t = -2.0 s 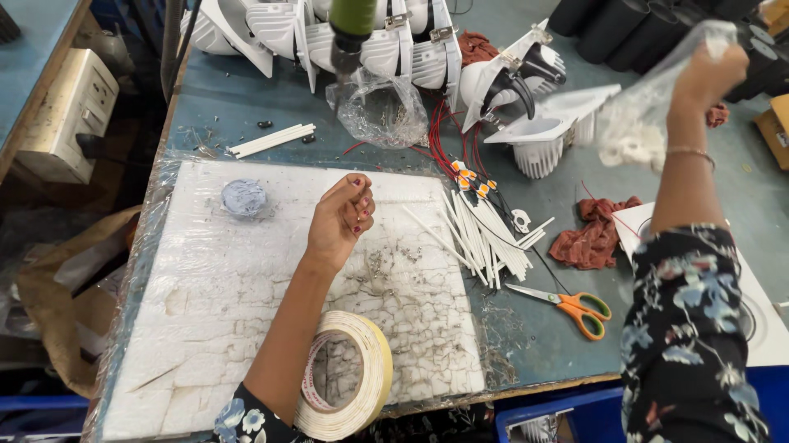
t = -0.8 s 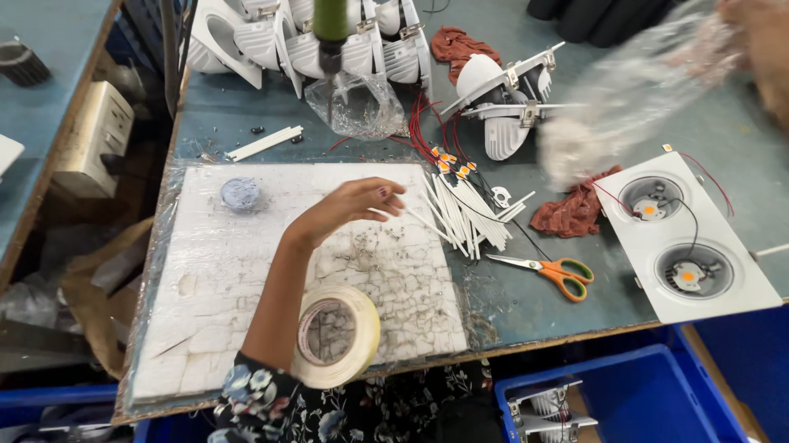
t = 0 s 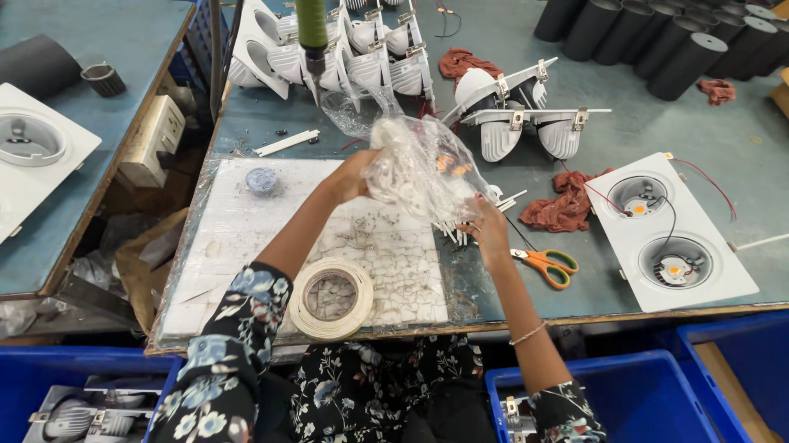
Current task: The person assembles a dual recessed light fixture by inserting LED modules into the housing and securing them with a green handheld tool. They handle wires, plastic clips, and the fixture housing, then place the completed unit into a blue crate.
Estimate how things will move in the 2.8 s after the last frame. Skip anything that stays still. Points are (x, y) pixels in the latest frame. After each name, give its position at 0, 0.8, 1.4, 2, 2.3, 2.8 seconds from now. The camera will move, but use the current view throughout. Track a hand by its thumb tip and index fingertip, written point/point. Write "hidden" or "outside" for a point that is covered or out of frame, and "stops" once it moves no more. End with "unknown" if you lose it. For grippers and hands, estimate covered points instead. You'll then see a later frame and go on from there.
clear plastic bag: (422, 170) (428, 169) (441, 149) (481, 108) (518, 94) (385, 288)
bunch of white plastic clips: (397, 170) (425, 188) (422, 161) (452, 194) stops
left hand: (396, 139)/(412, 152) (429, 125)/(428, 137) (389, 131)/(389, 144) (443, 58)/(443, 78) (498, 117)/(484, 102) (381, 297)/(368, 247)
right hand: (478, 190)/(465, 191) (427, 143)/(442, 130) (472, 114)/(473, 110) (502, 89)/(529, 75) (519, 91)/(567, 56) (386, 320)/(392, 289)

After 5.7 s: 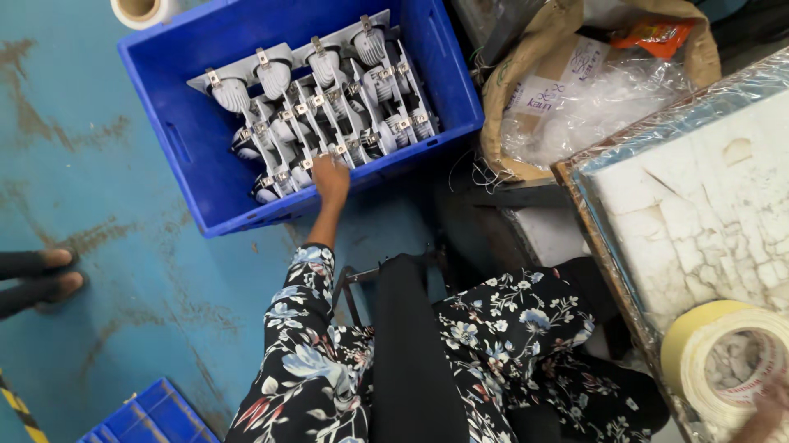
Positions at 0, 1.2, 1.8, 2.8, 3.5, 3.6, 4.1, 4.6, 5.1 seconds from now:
white dual light housing: (417, 92) (417, 85) (412, 86) (410, 79) (371, 99) (377, 133) (604, 313) outside outside
left hand: (341, 151)/(337, 146) (428, 86)/(421, 91) (419, 84)/(410, 89) (395, 64)/(399, 61) (345, 123)/(350, 103) (343, 151)/(351, 132) (500, 265)/(551, 229) outside outside
right hand: (706, 328)/(750, 309) (573, 143)/(593, 157) (584, 145)/(600, 153) (569, 136)/(579, 155) (560, 121)/(572, 135) (558, 112)/(567, 121) outside outside outside

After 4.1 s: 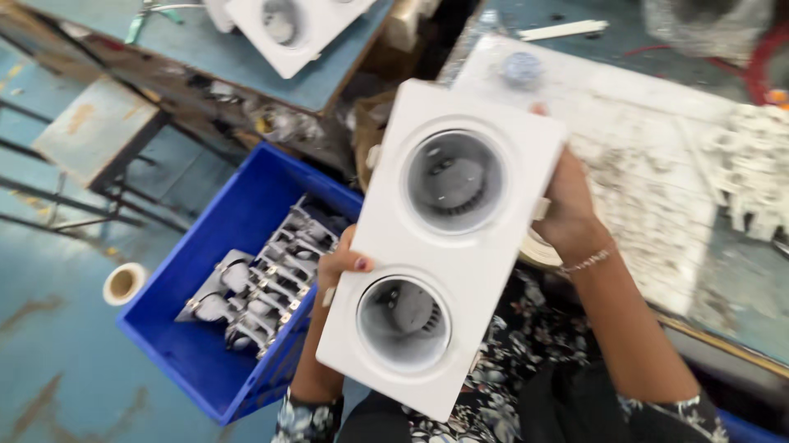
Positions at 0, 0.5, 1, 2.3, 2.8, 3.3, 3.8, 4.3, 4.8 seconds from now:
white dual light housing: (434, 250) (638, 282) (630, 289) (615, 200) (549, 184) (540, 181) (519, 204) (565, 221) (580, 222)
left hand: (363, 266)/(396, 230) (525, 241)/(554, 233) (539, 248)/(567, 248) (613, 279)/(607, 282) (550, 257)/(546, 253) (490, 215)/(503, 207) (467, 185)/(479, 172) (502, 194)/(535, 184) (523, 197)/(546, 191)
right hand: (546, 114)/(505, 122) outside/(785, 203) outside/(785, 257) (633, 150)/(630, 179) (554, 134)/(573, 160) (548, 124)/(572, 146) (598, 190)/(566, 201) (673, 214)/(622, 192) (682, 260)/(637, 235)

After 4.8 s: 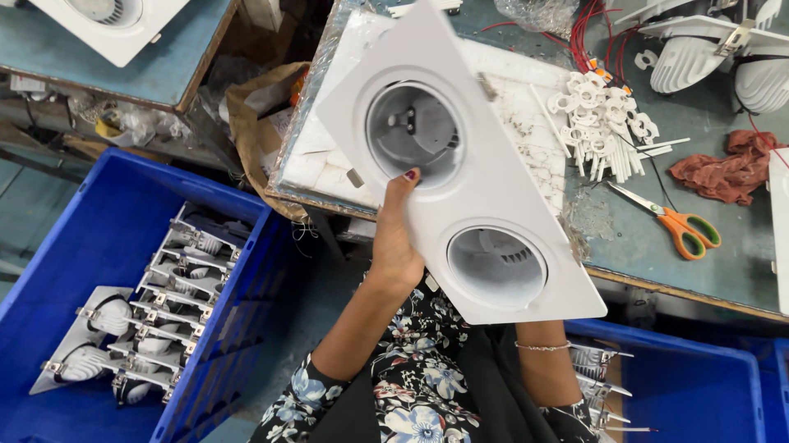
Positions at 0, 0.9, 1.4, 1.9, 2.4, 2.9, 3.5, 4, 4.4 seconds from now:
white dual light housing: (456, 191) (480, 188) (488, 271) (446, 181) (460, 177) (458, 173) stops
LED module with red and black wires: hidden hidden hidden hidden hidden hidden (604, 73) (638, 42) outside
left hand: (410, 174)/(430, 165) (463, 158)/(463, 158) (518, 188)/(481, 174) (503, 97)/(458, 115) (526, 130)/(471, 133) (517, 141)/(478, 132) (466, 187)/(454, 130) (411, 186)/(413, 159) (425, 194)/(430, 170)
right hand: (540, 209)/(507, 193) (554, 191)/(540, 179) (530, 256)/(529, 242) (488, 193)/(495, 179) (531, 193)/(541, 187) (534, 196)/(539, 181) (610, 55)/(616, 63) (638, 27)/(647, 39) outside

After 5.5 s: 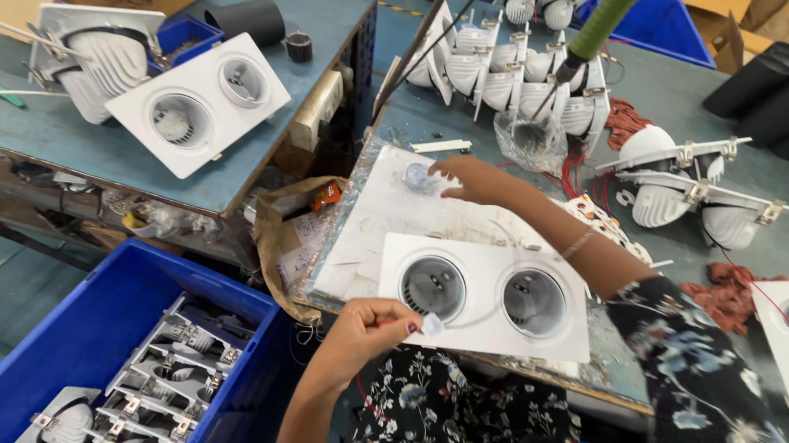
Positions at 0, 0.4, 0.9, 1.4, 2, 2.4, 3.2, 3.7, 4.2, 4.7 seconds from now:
LED module with red and black wires: (432, 325) (417, 338) (402, 324) (378, 298) (344, 273) (337, 268) (346, 257) (340, 244) (387, 195) (423, 202)
thin white applicator stick: hidden (430, 170) (435, 178) (434, 177) (437, 178) (435, 179) (429, 183) (437, 184) (461, 154) (444, 201)
left hand: (410, 327)/(418, 329) (395, 336)/(403, 339) (382, 324)/(391, 329) (356, 301)/(367, 307) (325, 282)/(339, 287) (317, 277)/(331, 281) (327, 268)/(340, 271) (324, 251)/(337, 255) (376, 203)/(383, 198) (409, 212)/(419, 209)
right hand: (442, 197)/(433, 177) (435, 170)/(436, 170) (442, 178)/(440, 178) (439, 174)/(438, 176) (443, 173)/(442, 175) (439, 180)/(438, 181) (434, 183)/(431, 183) (446, 184)/(445, 185) (477, 153)/(472, 153) (457, 222)/(458, 209)

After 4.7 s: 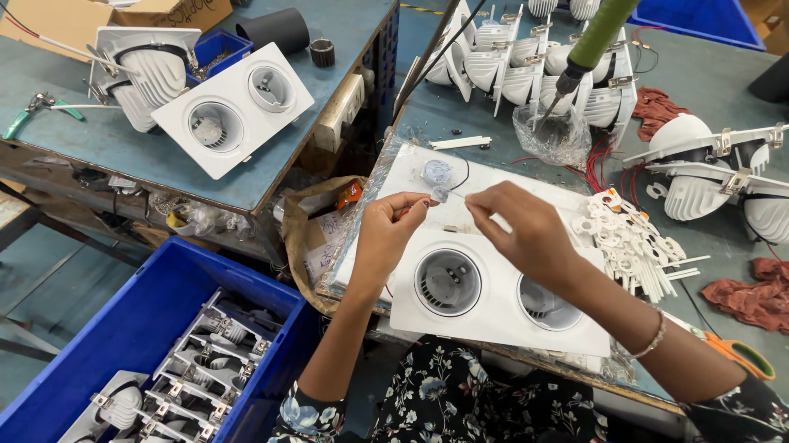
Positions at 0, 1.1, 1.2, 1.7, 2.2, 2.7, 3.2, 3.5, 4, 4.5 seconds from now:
LED module with red and black wires: (439, 196) (409, 193) (395, 188) (390, 207) (516, 269) (545, 296) (535, 305) (532, 306) (545, 304) (550, 304)
thin white applicator stick: (459, 194) (476, 170) (466, 170) hidden hidden hidden hidden hidden hidden hidden
left hand: (425, 206)/(435, 203) (392, 198)/(404, 199) (378, 196)/(390, 195) (374, 216)/(382, 213) (494, 275)/(511, 268) (510, 292)/(506, 289) (518, 295)/(522, 288) (516, 297)/(519, 293) (534, 307)/(541, 293) (547, 312)/(549, 300)
right hand: (471, 214)/(472, 202) (487, 173)/(488, 168) (473, 171)/(474, 164) (477, 157)/(459, 143) (566, 288)/(522, 265) (576, 326)/(548, 299) (560, 323)/(532, 303) (549, 326)/(543, 316) (614, 265)/(621, 256) (618, 262)/(639, 256)

